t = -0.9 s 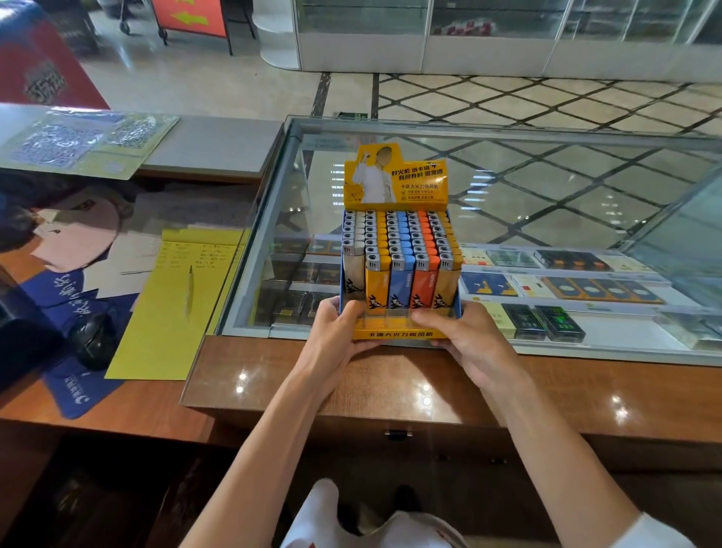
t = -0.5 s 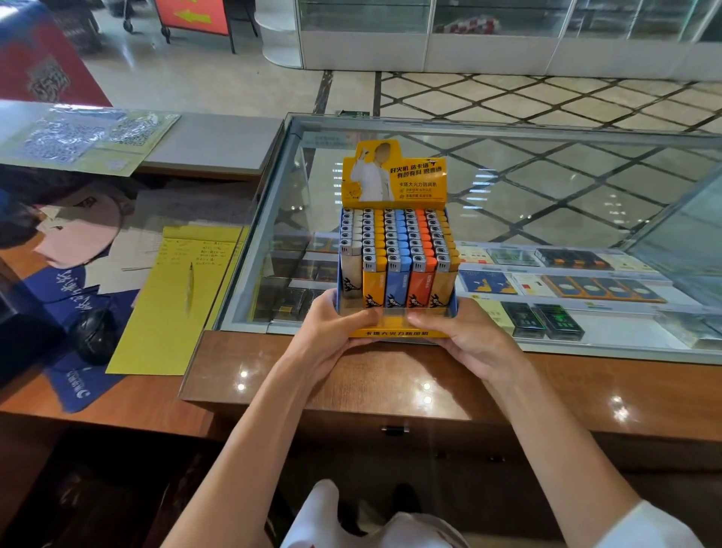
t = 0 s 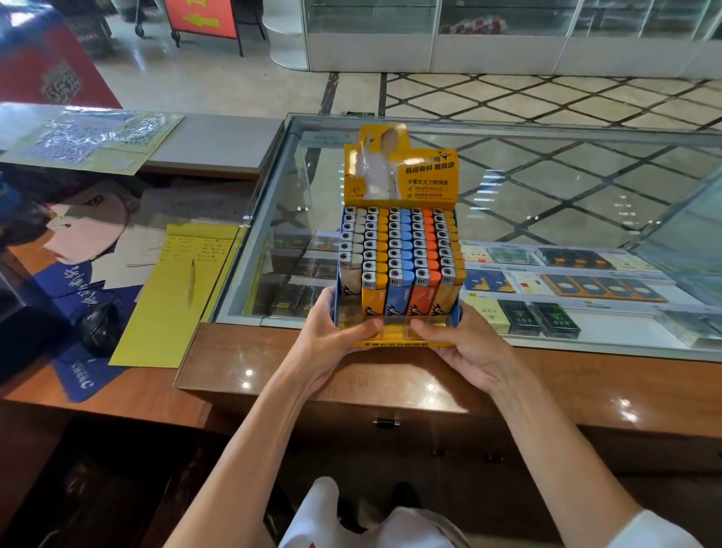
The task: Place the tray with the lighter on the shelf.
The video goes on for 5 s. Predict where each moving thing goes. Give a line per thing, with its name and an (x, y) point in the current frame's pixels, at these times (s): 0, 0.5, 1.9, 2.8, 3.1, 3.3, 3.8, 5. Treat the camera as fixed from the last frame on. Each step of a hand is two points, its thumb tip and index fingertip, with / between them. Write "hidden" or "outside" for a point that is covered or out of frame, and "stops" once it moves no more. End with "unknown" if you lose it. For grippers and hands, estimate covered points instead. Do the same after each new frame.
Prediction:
yellow display tray of colorful lighters: (398, 251) (468, 277) outside hidden hidden hidden hidden hidden
left hand: (382, 327)/(363, 289) (431, 362)/(412, 308) outside unknown
right hand: (410, 333)/(406, 297) (469, 382)/(473, 329) outside unknown

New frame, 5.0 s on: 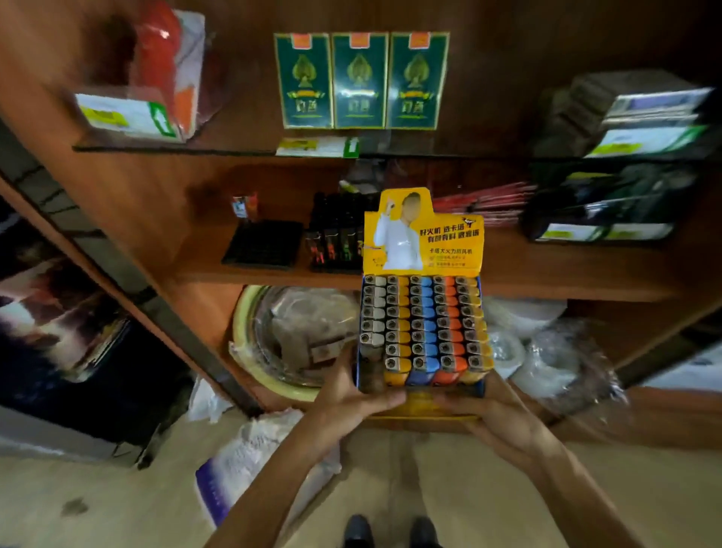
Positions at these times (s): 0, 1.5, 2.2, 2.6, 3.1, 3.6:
yellow display tray of colorful lighters: (422, 315) (448, 257) (446, 224) (442, 217) stops
left hand: (401, 398)/(382, 345) (445, 329)/(412, 285) (438, 287)/(397, 243) (433, 275)/(393, 247) (426, 271)/(395, 243) (410, 274)/(397, 253)
right hand: (431, 399)/(425, 352) (458, 334)/(471, 299) (458, 293)/(471, 268) (461, 280)/(469, 254) (460, 278)/(472, 246) (468, 278)/(480, 253)

